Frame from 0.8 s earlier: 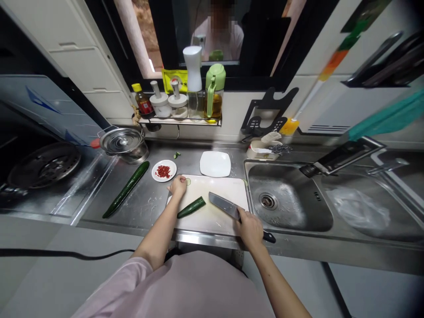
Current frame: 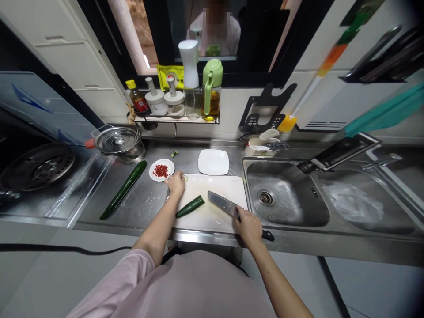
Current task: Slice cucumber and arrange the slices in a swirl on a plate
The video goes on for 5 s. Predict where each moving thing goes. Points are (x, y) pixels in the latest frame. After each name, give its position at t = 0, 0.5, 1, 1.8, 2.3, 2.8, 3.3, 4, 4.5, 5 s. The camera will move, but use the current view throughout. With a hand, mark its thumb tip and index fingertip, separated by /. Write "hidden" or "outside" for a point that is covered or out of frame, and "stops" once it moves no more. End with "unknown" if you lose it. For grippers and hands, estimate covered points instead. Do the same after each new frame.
kitchen knife with black handle: (227, 206) (226, 204) (221, 197) (206, 203) stops
cut cucumber piece: (191, 207) (191, 207) (197, 202) stops
left hand: (182, 177)/(183, 174) (182, 177)/(183, 174) (196, 204)/(198, 200) (197, 204)/(201, 198) stops
right hand: (239, 218)/(238, 207) (236, 215)/(235, 208) (225, 209)/(224, 211) (217, 218)/(214, 217) (217, 219)/(214, 218) (218, 220)/(214, 219) (217, 220)/(214, 219) (215, 218)/(211, 218) stops

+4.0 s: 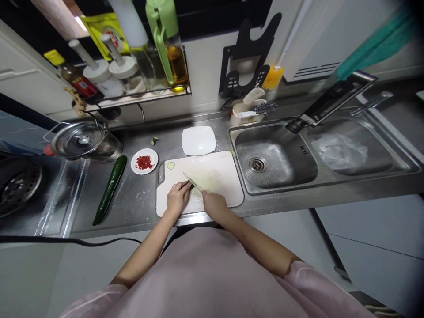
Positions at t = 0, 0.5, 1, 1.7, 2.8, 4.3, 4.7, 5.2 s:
kitchen knife with black handle: (195, 185) (195, 184) (196, 184) (196, 183) (208, 192) (216, 186) (213, 180) (201, 186)
thin cucumber slice: hidden hidden hidden hidden (198, 183) (175, 165) stops
left hand: (189, 188)/(192, 183) (189, 188)/(192, 183) (188, 187)/(192, 182) (188, 187)/(192, 181) (196, 181)/(198, 179) (171, 164)/(172, 163) (175, 175)/(176, 172) (189, 188)/(192, 183)
right hand: (208, 199)/(205, 198) (207, 198)/(203, 197) (207, 198)/(203, 196) (207, 196)/(204, 195) (216, 203)/(214, 186) (227, 198)/(227, 189) (221, 192)/(222, 193) (212, 197)/(212, 196)

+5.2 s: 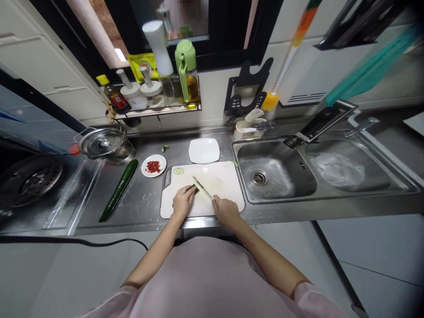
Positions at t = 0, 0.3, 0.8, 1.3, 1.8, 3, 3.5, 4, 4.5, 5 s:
cut cucumber piece: (194, 191) (194, 190) (194, 190) (196, 189) (196, 188) (200, 186) (201, 184) (203, 181) (202, 181) (200, 187)
right hand: (214, 200)/(215, 201) (211, 202)/(211, 203) (212, 204)/(210, 204) (212, 204)/(208, 204) (209, 205)/(206, 203) stops

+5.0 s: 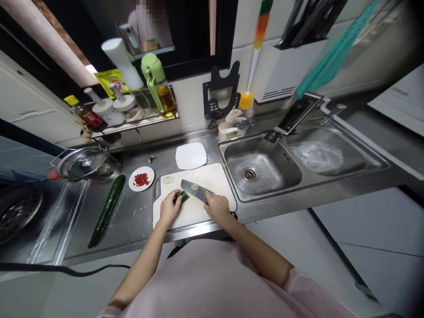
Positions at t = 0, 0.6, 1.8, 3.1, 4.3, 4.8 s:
kitchen knife with black handle: (198, 192) (202, 194) (210, 196) (210, 193) (198, 193) (191, 198)
cut cucumber piece: (182, 197) (159, 212) (159, 212) (159, 212) (171, 200) (173, 197)
thin cucumber slice: (195, 186) (192, 187) (182, 179) (174, 180) stops
left hand: (180, 197)/(181, 191) (182, 187)/(183, 181) (181, 180)/(179, 180) (164, 179)/(164, 176) (182, 197)/(184, 193) (182, 197)/(184, 193)
right hand: (207, 202)/(207, 195) (210, 205)/(207, 191) (220, 208)/(219, 195) (219, 206)/(220, 195) (207, 203)/(208, 203) (201, 208)/(200, 208)

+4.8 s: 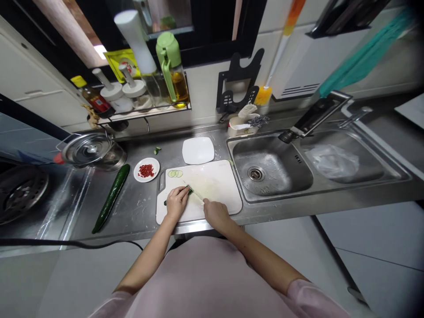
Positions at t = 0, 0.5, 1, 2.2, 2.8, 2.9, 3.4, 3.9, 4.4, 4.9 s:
kitchen knife with black handle: (197, 194) (195, 192) (194, 192) (193, 190) (193, 189) (193, 189) (194, 188) (203, 184) (209, 190) (218, 186)
cut cucumber piece: (183, 193) (182, 193) (183, 192) (187, 190) (189, 189) (189, 190) (192, 194) (166, 210) stops
thin cucumber slice: hidden hidden hidden hidden hidden hidden hidden (198, 178) (198, 186) (183, 175)
left hand: (187, 192)/(189, 188) (186, 192)/(189, 189) (186, 193)/(189, 190) (187, 194)/(189, 190) (187, 194)/(190, 190) (187, 194)/(190, 190) (188, 193)/(190, 190) (189, 182)/(188, 174) (194, 184)/(196, 183) (180, 175)/(180, 173)
right hand: (206, 205)/(206, 205) (207, 206)/(204, 206) (205, 206)/(201, 205) (203, 208)/(199, 205) (202, 206)/(199, 204) (202, 206)/(198, 203) (202, 202)/(200, 201) (214, 195)/(210, 183) (217, 201)/(212, 188) (228, 199)/(227, 188)

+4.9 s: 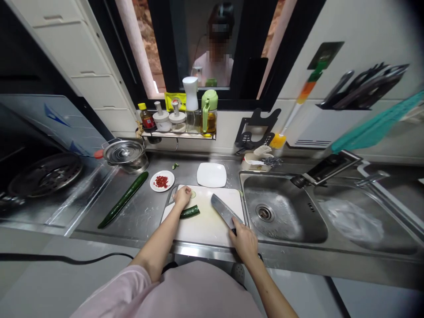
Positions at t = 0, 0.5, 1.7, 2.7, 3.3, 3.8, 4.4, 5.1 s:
kitchen knife with black handle: (225, 213) (223, 213) (221, 214) (223, 212) (204, 211) (201, 212) (201, 214) (199, 211)
cut cucumber piece: (189, 212) (189, 212) (189, 212) (189, 212) (193, 210) (194, 207) (196, 202) (197, 197)
left hand: (190, 193)/(190, 191) (191, 190)/(192, 188) (189, 192)/(190, 192) (189, 189)/(190, 188) (195, 211)/(197, 208) stops
right hand: (233, 229)/(233, 217) (230, 229)/(231, 218) (228, 230)/(229, 219) (230, 228)/(229, 222) (210, 225)/(210, 225) (208, 228)/(207, 225) (209, 230)/(206, 230) (207, 227)/(204, 225)

